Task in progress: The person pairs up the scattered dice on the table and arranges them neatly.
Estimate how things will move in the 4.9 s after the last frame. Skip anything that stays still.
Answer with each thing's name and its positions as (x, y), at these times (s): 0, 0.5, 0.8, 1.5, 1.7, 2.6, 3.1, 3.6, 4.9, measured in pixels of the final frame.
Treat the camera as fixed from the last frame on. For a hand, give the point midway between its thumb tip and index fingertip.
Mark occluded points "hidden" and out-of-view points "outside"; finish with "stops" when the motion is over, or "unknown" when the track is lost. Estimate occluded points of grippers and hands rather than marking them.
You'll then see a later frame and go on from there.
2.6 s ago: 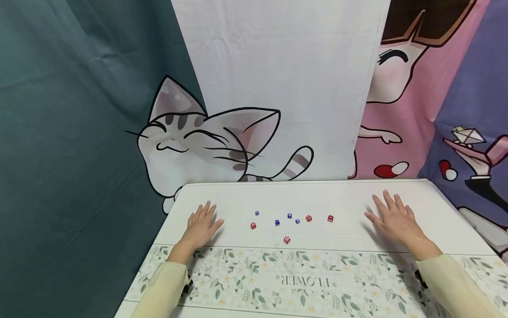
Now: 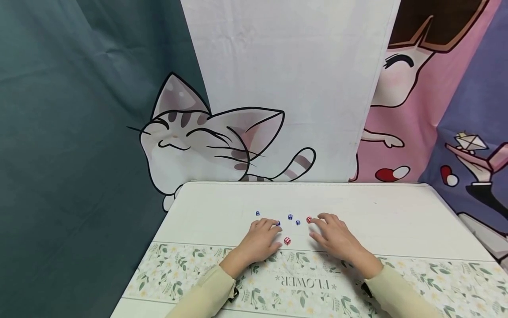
red die: (287, 240) (287, 240) (287, 240) (287, 240) (287, 240) (288, 248) (287, 255) (287, 260) (291, 270)
left hand: (281, 237) (283, 240) (284, 243) (285, 244) (284, 244) (285, 252) (284, 259) (285, 265) (289, 275)
right hand: (311, 228) (300, 234) (294, 238) (288, 241) (288, 242) (288, 251) (288, 258) (288, 262) (291, 273)

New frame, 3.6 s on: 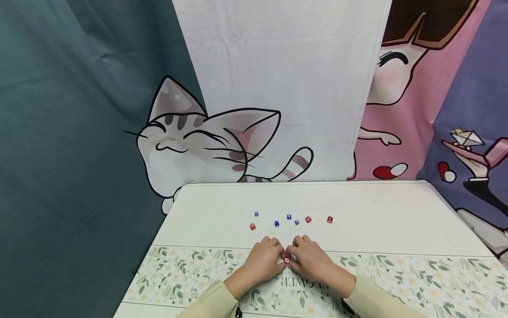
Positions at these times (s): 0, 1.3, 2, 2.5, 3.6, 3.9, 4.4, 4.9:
red die: (287, 261) (290, 270) stops
left hand: (284, 265) (289, 275) stops
right hand: (288, 263) (291, 274) (295, 266) (304, 235) (308, 221) (308, 222) (308, 225) (307, 231)

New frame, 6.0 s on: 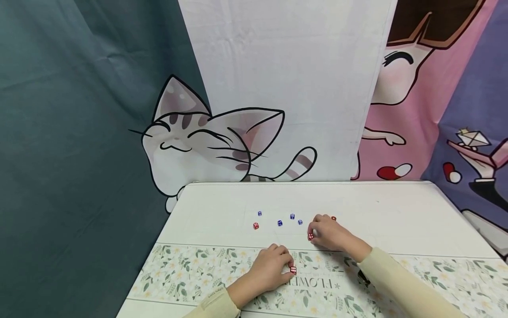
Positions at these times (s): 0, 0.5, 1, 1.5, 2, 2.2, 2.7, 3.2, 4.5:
red die: (310, 236) (310, 241) (310, 247) (310, 253) (310, 258) (309, 260) (307, 265) (305, 269) (302, 272)
right hand: (310, 241) (310, 246) (310, 251) (311, 256) (310, 263) (310, 265) (308, 270) (305, 273) (303, 277)

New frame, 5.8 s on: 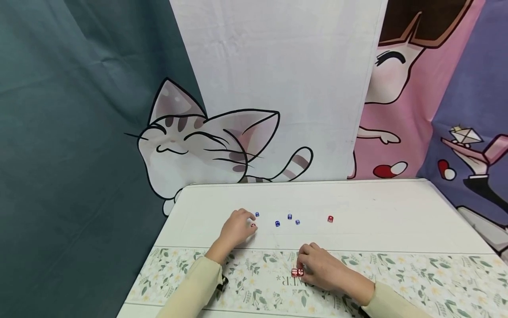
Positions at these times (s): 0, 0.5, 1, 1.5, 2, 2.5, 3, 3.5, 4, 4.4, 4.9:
red die: (253, 225) (253, 227) (257, 230) (264, 236) (271, 244) (278, 249) (283, 254) (288, 257) (292, 259) stops
left hand: (256, 227) (252, 230) (255, 235) (262, 242) (271, 248) (277, 253) (283, 258) (287, 261) (291, 263) stops

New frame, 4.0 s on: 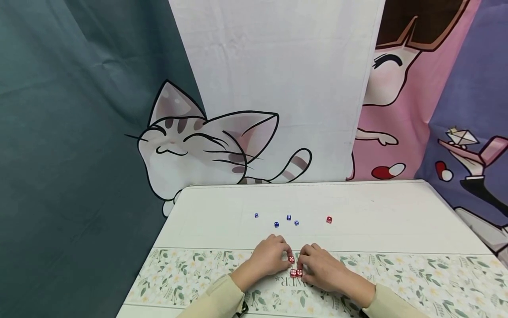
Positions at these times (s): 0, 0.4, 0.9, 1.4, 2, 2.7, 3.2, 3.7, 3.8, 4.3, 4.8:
red die: (329, 220) (329, 220) (329, 220) (329, 219) (329, 219) (329, 219) (328, 223) (325, 231) (324, 232) (321, 239) (315, 246)
right hand: (300, 277) (300, 277) (304, 264) (320, 230) (329, 221) (330, 224) (329, 228) (325, 235) (324, 236) (321, 243) (316, 251)

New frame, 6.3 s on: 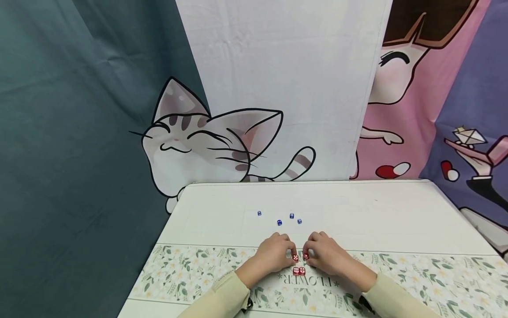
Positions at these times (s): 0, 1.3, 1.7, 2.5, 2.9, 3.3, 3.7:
blue die: (279, 223) (279, 223) (279, 223) (279, 223) (280, 224) (286, 234) (290, 242)
left hand: (295, 263) (293, 260) (283, 234) (278, 226) (280, 228) (286, 237) (290, 246)

